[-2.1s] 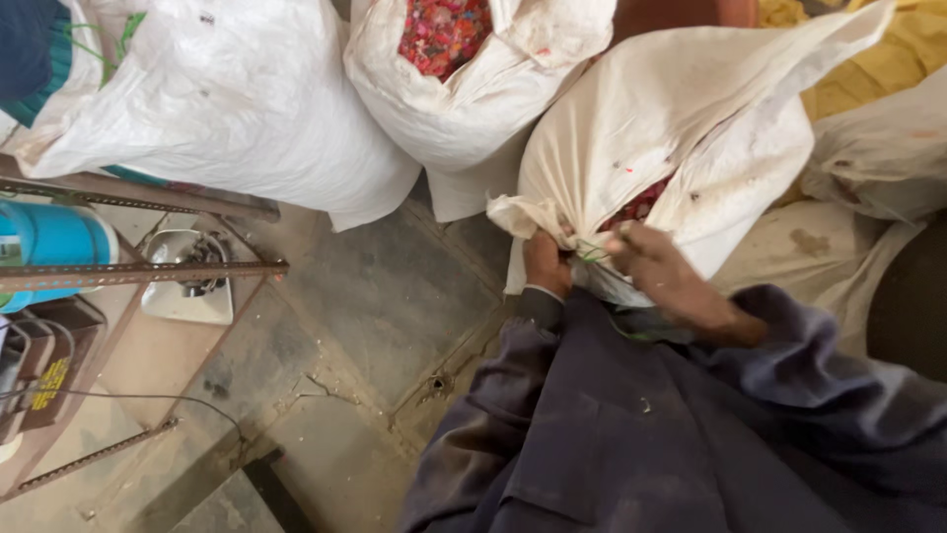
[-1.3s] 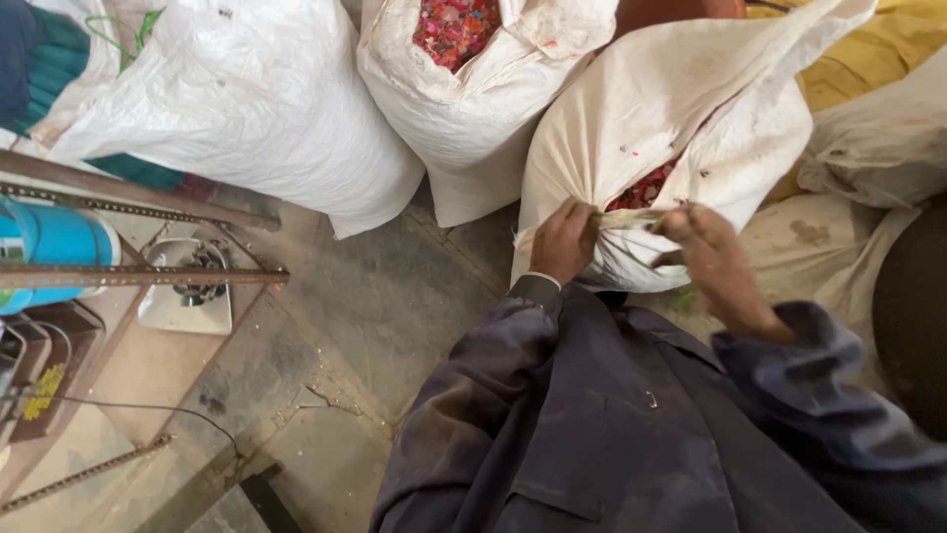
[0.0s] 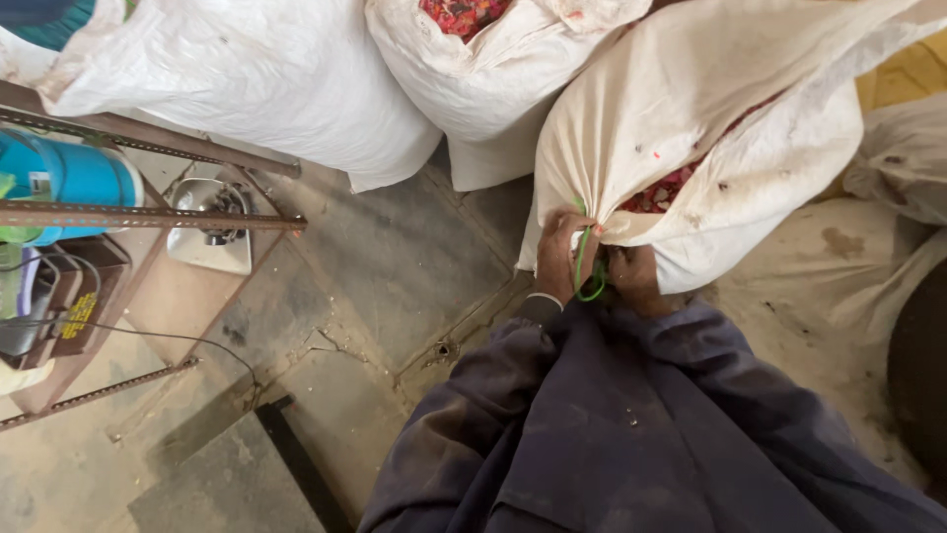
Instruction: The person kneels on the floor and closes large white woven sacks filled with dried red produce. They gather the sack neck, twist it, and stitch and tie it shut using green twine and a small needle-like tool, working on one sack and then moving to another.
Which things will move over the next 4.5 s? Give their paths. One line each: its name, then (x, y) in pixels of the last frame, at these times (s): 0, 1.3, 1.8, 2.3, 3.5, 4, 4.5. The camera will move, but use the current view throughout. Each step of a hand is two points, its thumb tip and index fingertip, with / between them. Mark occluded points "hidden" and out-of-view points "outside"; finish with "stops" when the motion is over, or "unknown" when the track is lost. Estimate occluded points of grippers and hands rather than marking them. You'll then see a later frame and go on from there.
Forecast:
cream woven sack of red pieces: (692, 148) (686, 144) (692, 158) (698, 151) (706, 157) (713, 158) (708, 152)
long metal sack needle: hidden (595, 166) hidden hidden hidden (690, 425) (758, 310)
green twine: (583, 264) (591, 237) (663, 140) (617, 200) (620, 296) (647, 346) (688, 304)
left hand: (594, 229)/(587, 221) (591, 228)/(583, 225) (601, 231)/(595, 228) (598, 242)/(597, 228) (604, 236)/(603, 211) (616, 235)/(608, 206) (612, 238)/(617, 204)
right hand: (606, 237)/(602, 224) (594, 144)/(590, 145) (689, 81)/(685, 63) (644, 211)/(635, 207) (635, 360)/(626, 373) (676, 417)/(669, 432) (752, 329)/(758, 336)

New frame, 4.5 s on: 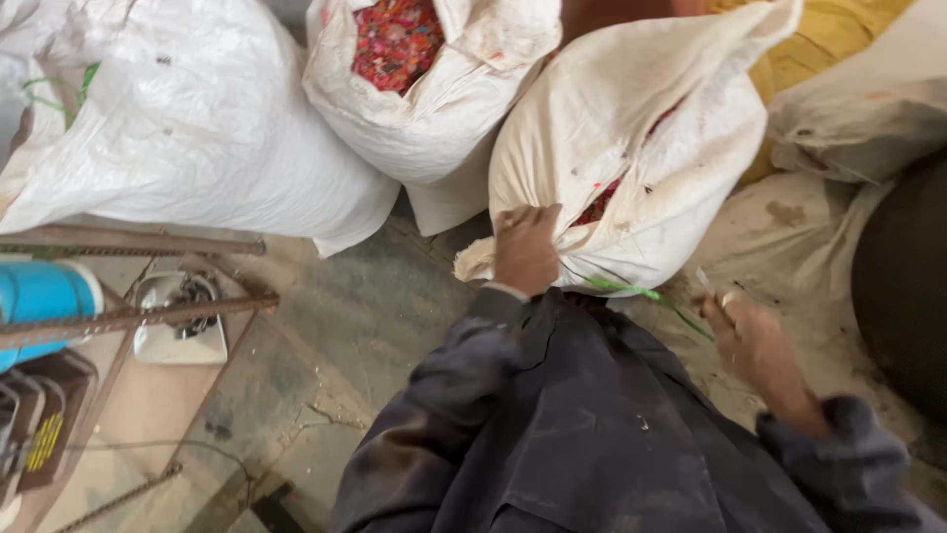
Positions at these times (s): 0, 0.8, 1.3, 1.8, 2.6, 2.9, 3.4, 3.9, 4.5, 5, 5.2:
cream woven sack of red pieces: (626, 152) (615, 148) (608, 152) (609, 151) (606, 149) (594, 158) (604, 153) (608, 166) (613, 159) stops
long metal sack needle: (706, 286) (587, 258) hidden hidden hidden outside (676, 133) (716, 203) (681, 203) (676, 135) (682, 180)
green twine: (644, 293) (576, 275) (574, 264) (576, 262) (580, 260) (585, 145) (675, 228) (658, 256) (621, 208) (633, 223) (638, 285)
left hand: (561, 245)/(558, 213) (562, 228)/(549, 204) (559, 242)/(560, 221) (553, 227)/(542, 218) (551, 239)/(547, 223) (551, 245)/(548, 222) (587, 187)/(579, 178) (604, 213)/(580, 189) (602, 158)/(593, 148) (582, 217)/(562, 184) (573, 212)/(561, 187)
right hand: (704, 304)/(712, 310) (595, 274)/(600, 284) (585, 259)/(573, 254) (571, 251)/(566, 242) (536, 193)/(535, 193) (606, 39)/(618, 30) (702, 163)/(691, 189) (708, 230)/(699, 235) (686, 220)/(666, 219) (693, 179)/(660, 173) (686, 227)/(662, 222)

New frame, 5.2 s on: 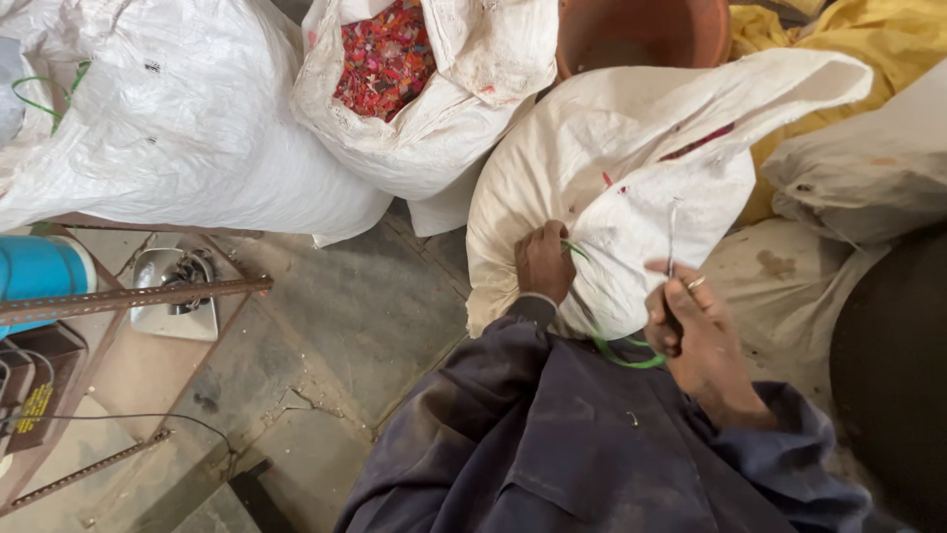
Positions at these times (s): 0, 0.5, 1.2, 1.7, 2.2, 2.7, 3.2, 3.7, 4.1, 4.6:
cream woven sack of red pieces: (614, 192) (613, 192) (605, 191) (607, 193) (610, 194) (609, 190) (591, 187) (592, 185) (597, 186) (600, 186)
long metal sack needle: (672, 244) (610, 280) hidden hidden hidden hidden hidden hidden hidden (569, 184)
green twine: (614, 343) (589, 268) (576, 265) (579, 270) (586, 264) (616, 285) (613, 270) (613, 268) (616, 277) (577, 230)
left hand: (568, 246)/(558, 219) (558, 247)/(560, 232) (557, 256)/(565, 238) (557, 267)/(566, 244) (574, 256)/(560, 232) (578, 255)/(569, 239) (578, 251)/(570, 232) (576, 248)/(568, 226) (576, 253)/(568, 231) (571, 254)/(562, 223)
right hand: (669, 293)/(647, 282) (625, 303)/(618, 302) (582, 259)/(578, 250) (594, 268)/(584, 271) (599, 262)/(590, 249) (552, 222)/(533, 204) (548, 236)/(541, 223) (541, 193)/(540, 190) (554, 210)/(563, 204) (559, 154)/(562, 148)

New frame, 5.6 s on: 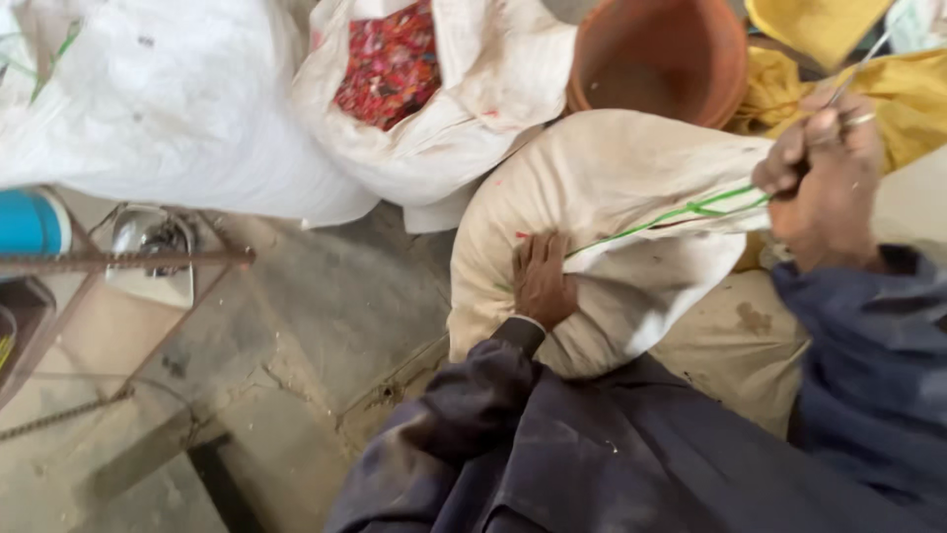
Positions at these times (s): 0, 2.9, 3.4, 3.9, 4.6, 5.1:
cream woven sack of red pieces: (599, 234) (783, 364) (783, 364) (783, 364) (619, 233) (615, 238)
long metal sack needle: (855, 74) (814, 247) (796, 252) outside (896, 312) (700, 289)
green twine: (681, 212) (640, 315) (628, 310) (662, 328) (717, 356) (605, 334)
right hand: (832, 109)/(816, 120) (766, 276)/(762, 283) (761, 284)/(748, 295) (881, 239)/(864, 246) (854, 343)/(840, 351) (682, 353)/(671, 357)

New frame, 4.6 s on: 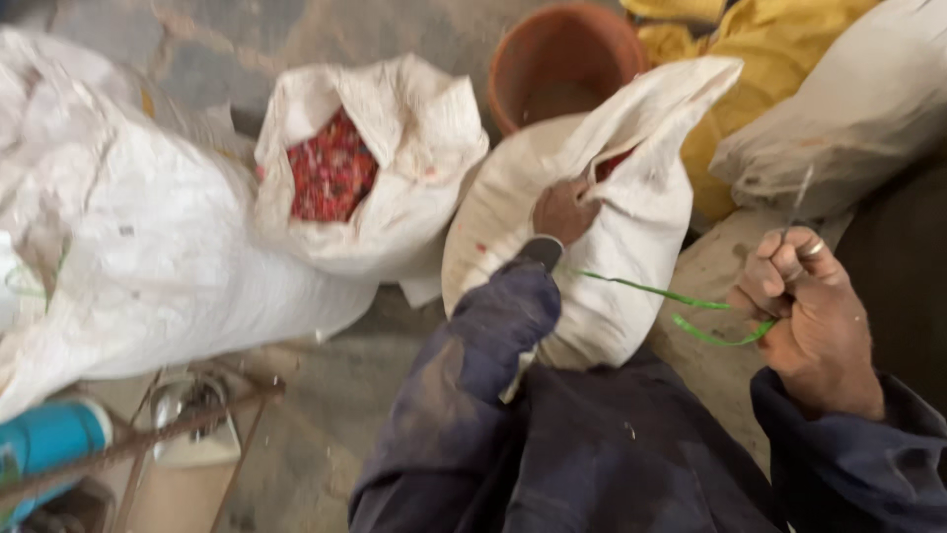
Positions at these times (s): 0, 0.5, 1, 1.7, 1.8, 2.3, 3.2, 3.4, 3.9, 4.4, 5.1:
long metal sack needle: (799, 200) (656, 249) (587, 273) hidden hidden hidden hidden hidden hidden (548, 220) (633, 47)
green twine: (681, 301) (597, 323) (594, 321) (583, 329) (585, 330) (589, 335) (607, 296) (609, 302) (608, 309) (551, 250) (610, 173)
left hand: (603, 207)/(589, 182) (568, 260)/(549, 245) (561, 256)/(550, 253) (555, 262)/(552, 246) (557, 263)/(545, 241) (554, 270)/(552, 253) (565, 274)/(564, 265) (567, 275)/(568, 266) (569, 275)/(569, 264) (565, 278)/(567, 267) (572, 251)/(551, 222)
right hand: (782, 240)/(774, 252) (670, 311)/(663, 319) (605, 289)/(600, 290) (581, 261)/(579, 262) (588, 265)/(584, 270) (587, 269)/(584, 269) (538, 175)/(544, 174) (546, 231)/(550, 229) (554, 241)/(555, 237) (541, 216)/(543, 206) (631, 78)/(635, 60)

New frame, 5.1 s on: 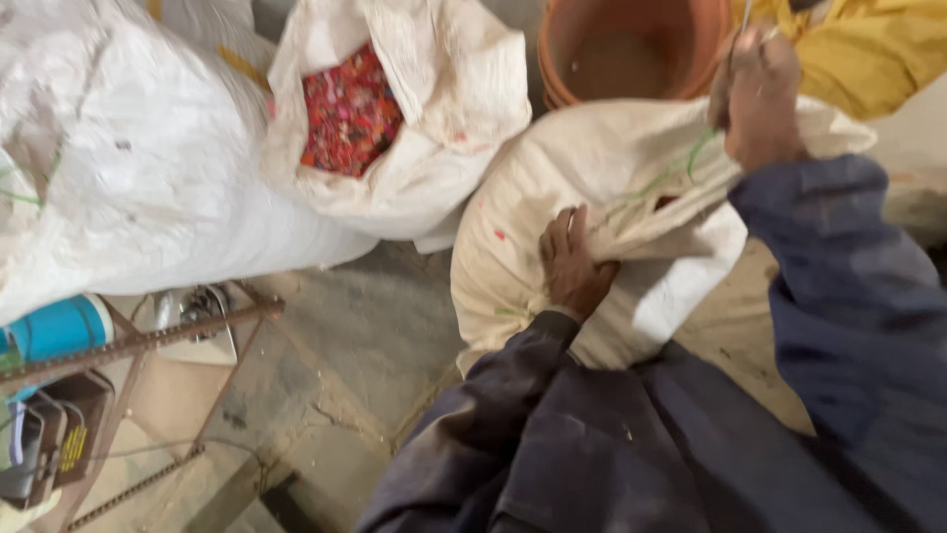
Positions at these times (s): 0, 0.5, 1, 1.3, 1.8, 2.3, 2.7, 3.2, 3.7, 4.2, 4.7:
long metal sack needle: (744, 22) (678, 164) (633, 260) (636, 258) (622, 242) (608, 227) (596, 214) (822, 16) (712, 162) (649, 245) hidden
green twine: (673, 170) (678, 306) (625, 286) (614, 284) (616, 278) (638, 300) (607, 227) (697, 166) (664, 273) (638, 245) (640, 235)
left hand: (609, 251)/(593, 215) (601, 248)/(610, 218) (605, 243)/(604, 220) (607, 252)/(620, 219) (611, 247)/(620, 225) (612, 251)/(619, 232) (608, 257)/(620, 232) (624, 241)/(606, 208) (629, 222)/(635, 192) (622, 220)/(637, 191) (628, 225)/(647, 197)
right hand: (731, 62)/(741, 39) (789, 277)/(769, 277) (653, 282)/(643, 282) (645, 267)/(637, 262) (629, 271)/(630, 257) (608, 209)/(612, 204) (598, 188)/(603, 187) (812, 46)/(786, 78) (711, 292)/(704, 275) (661, 266)/(652, 265) (642, 230)/(645, 213)

